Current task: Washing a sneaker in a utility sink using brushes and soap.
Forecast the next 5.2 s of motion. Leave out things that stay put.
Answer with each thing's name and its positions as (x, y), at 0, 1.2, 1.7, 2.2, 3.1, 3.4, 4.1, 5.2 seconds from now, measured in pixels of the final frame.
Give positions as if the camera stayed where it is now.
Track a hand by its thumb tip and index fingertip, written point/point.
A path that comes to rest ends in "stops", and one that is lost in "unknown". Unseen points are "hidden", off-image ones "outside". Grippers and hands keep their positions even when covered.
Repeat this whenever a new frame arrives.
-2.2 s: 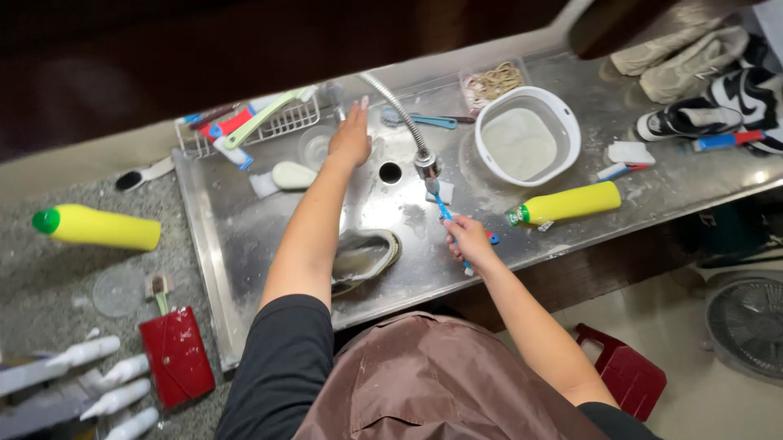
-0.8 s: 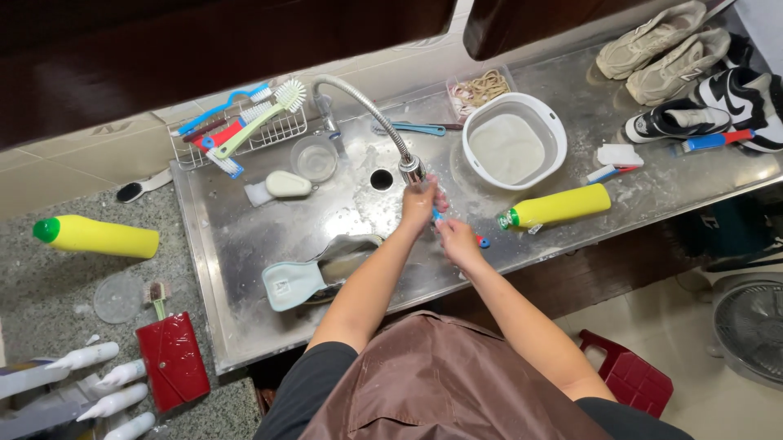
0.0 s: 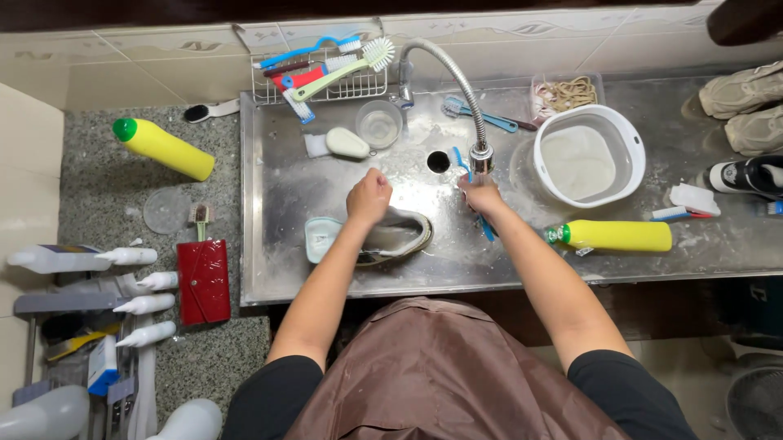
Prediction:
cream and black sneaker: (382, 237) (453, 203) (452, 200) (454, 209) (480, 186) (480, 187) (475, 187) (474, 191)
blue toothbrush: (472, 193) hidden (496, 156) stops
left hand: (385, 182)/(384, 182) (459, 173)/(459, 161) (450, 194)/(441, 171) (436, 201)/(441, 193) (471, 196)/(456, 169) (471, 182)/(463, 140) (477, 156)/(482, 150) (455, 179)/(461, 183)
right hand: (458, 182)/(460, 185) (474, 177)/(474, 178) (474, 190)/(468, 188) (486, 212)/(487, 195) (508, 165)/(503, 174) (496, 172)/(494, 171) (473, 205)/(493, 192) (493, 217)/(506, 200)

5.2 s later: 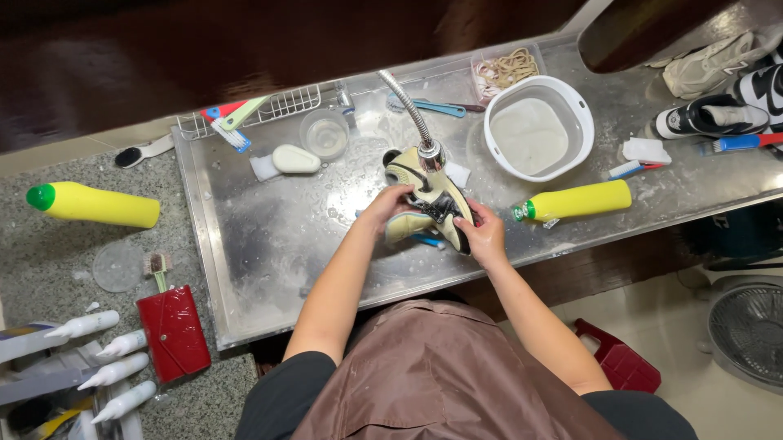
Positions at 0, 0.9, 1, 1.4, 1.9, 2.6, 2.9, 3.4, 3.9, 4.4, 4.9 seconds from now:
cream and black sneaker: (431, 199) (454, 200) (452, 199) (457, 194) (438, 208) (412, 227) (413, 229) (450, 208) (457, 166) (453, 163) (446, 170)
blue toothbrush: (422, 238) (422, 238) (422, 238) (387, 236) (315, 227) stops
flexible chrome faucet spout: (431, 154) (431, 154) (431, 154) (431, 154) (431, 154) (431, 154) (431, 154) (431, 154) (431, 154) (437, 158) (426, 171)
left hand: (412, 187)/(419, 188) (436, 178)/(440, 176) (422, 169)/(430, 181) (360, 235)/(369, 231) (379, 195)/(376, 188) (429, 196)/(424, 202) (427, 214)/(425, 212) (443, 234)/(439, 217) (464, 204)/(466, 184) (452, 175)/(437, 146) (438, 183)/(426, 154)
right hand: (456, 218)/(465, 199) (466, 220)/(468, 194) (463, 216)/(465, 194) (466, 202)/(464, 191) (452, 225)/(448, 209) (445, 211)/(446, 186) (441, 222)/(443, 191) (448, 236)/(471, 217) (459, 202)/(485, 176) (439, 196)/(474, 167) (433, 202)/(465, 175)

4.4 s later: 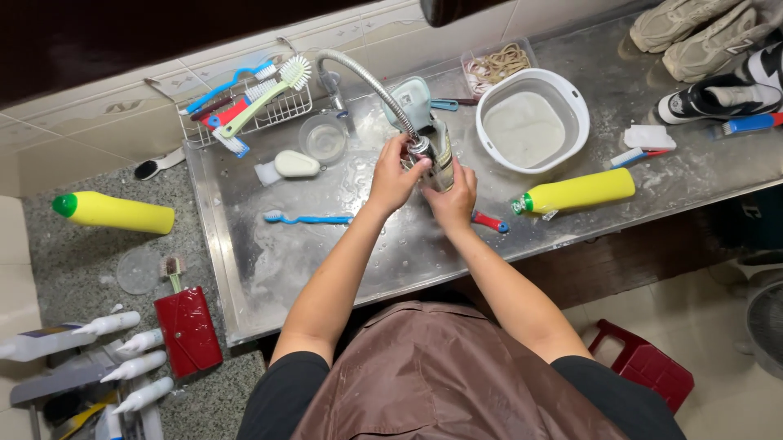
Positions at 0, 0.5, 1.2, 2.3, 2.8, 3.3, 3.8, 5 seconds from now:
cream and black sneaker: (433, 153) (425, 159) (386, 185) (385, 199) (373, 198) (390, 208) (391, 210) (329, 238)
flexible chrome faucet spout: (418, 149) (405, 161) (380, 183) (332, 151) (337, 167) (347, 160) stops
left hand: (427, 163)/(412, 136) (414, 171)/(400, 143) (391, 232)/(359, 199) (379, 231)/(356, 194) (372, 210)/(341, 186) (374, 199)/(365, 185) (383, 205)/(372, 189) (291, 255)/(291, 232)
right hand: (421, 186)/(454, 156) (415, 192)/(444, 164) (370, 211)/(380, 203) (292, 82)/(299, 87) (305, 112)/(310, 113) (384, 190)/(392, 190) (385, 180)/(393, 191) (351, 218)/(369, 216)

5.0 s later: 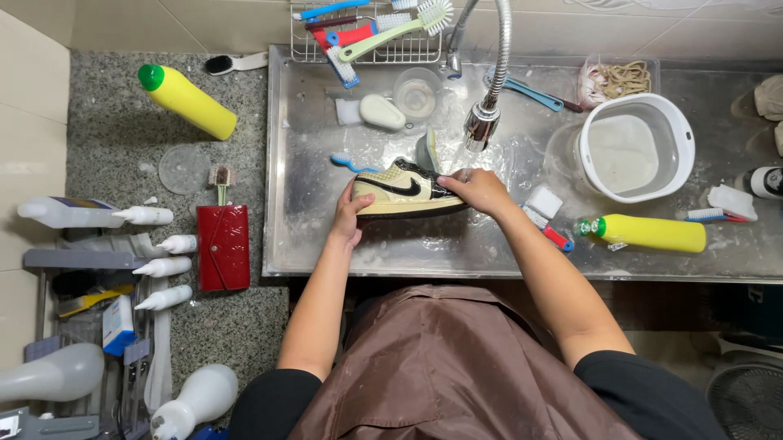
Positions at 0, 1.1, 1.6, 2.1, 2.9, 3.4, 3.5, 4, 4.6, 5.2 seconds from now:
cream and black sneaker: (410, 192) (464, 192) (404, 198) (402, 201) (409, 197) (429, 204) (434, 205) (436, 212) (435, 222) (436, 207)
red and blue scrub brush: (551, 231) (551, 231) (551, 231) (551, 231) (551, 231) (534, 222) (542, 217) (663, 158) (660, 166) (463, 215)
left hand: (370, 196)/(370, 172) (432, 196)/(421, 172) (378, 212)/(352, 191) (381, 216)/(350, 197) (390, 213)/(359, 195) (412, 223)/(393, 219) (416, 228)/(394, 221) (406, 208)/(401, 207) (414, 215)/(407, 215) (426, 221)/(427, 197)
right hand: (442, 179)/(453, 183) (524, 167)/(526, 179) (432, 143)/(429, 155) (424, 80)/(430, 63) (534, 206)/(547, 190) (523, 233)/(535, 222) (527, 229)/(537, 219) (637, 153)/(653, 148) (644, 163)/(654, 148) (454, 225)/(456, 203)

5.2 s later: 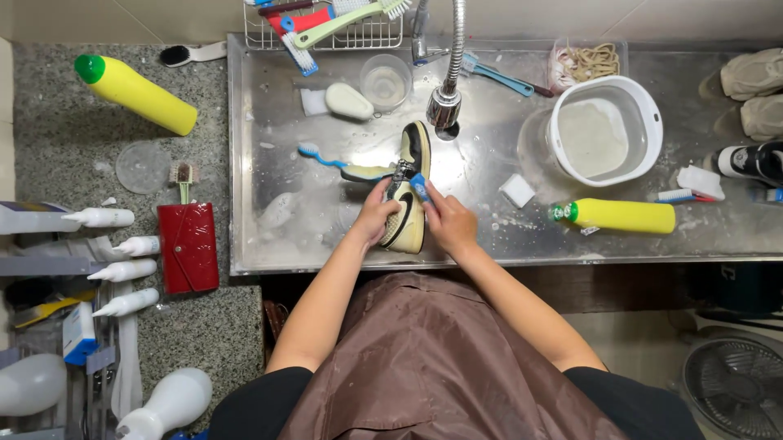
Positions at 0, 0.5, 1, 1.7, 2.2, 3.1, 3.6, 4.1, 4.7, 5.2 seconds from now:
cream and black sneaker: (409, 189) (403, 188) (404, 190) (405, 187) (407, 187) (403, 185) (403, 185) (406, 174) stops
red and blue scrub brush: (421, 189) (402, 187) (406, 184) (426, 185) (418, 193) (396, 217) (395, 223) (407, 204) (430, 191) (417, 196)
left hand: (399, 204)/(399, 180) (393, 207)/(404, 179) (394, 208)/(406, 177) (389, 208)/(406, 175) (379, 177)/(408, 175) stops
right hand: (426, 206)/(427, 184) (420, 203)/(415, 186) (425, 196)/(417, 181) (432, 199)/(415, 188) (418, 206)/(407, 193) (413, 218)/(406, 206) (411, 224)/(402, 211) (417, 214)/(416, 195) (426, 211)/(425, 193) (420, 215)/(415, 196)

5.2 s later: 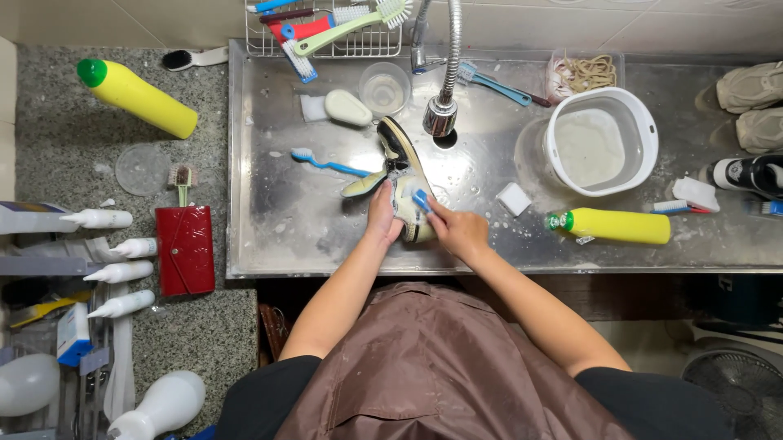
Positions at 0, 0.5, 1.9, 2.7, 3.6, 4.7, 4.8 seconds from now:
red and blue scrub brush: (423, 203) (423, 222) (405, 182) (417, 177) (410, 186) (404, 206) (417, 171)
left hand: (386, 180)/(400, 175) (388, 178)/(402, 174) (367, 173)/(404, 173) (384, 174)/(398, 166) (388, 191)/(407, 190) (370, 191)/(403, 178) (379, 188)/(408, 175)
right hand: (425, 221)/(421, 203) (425, 234)/(419, 217) (416, 198)/(413, 180) (415, 201)/(418, 186) (406, 204)/(411, 184) (411, 219)/(401, 202) (419, 197)/(416, 178)

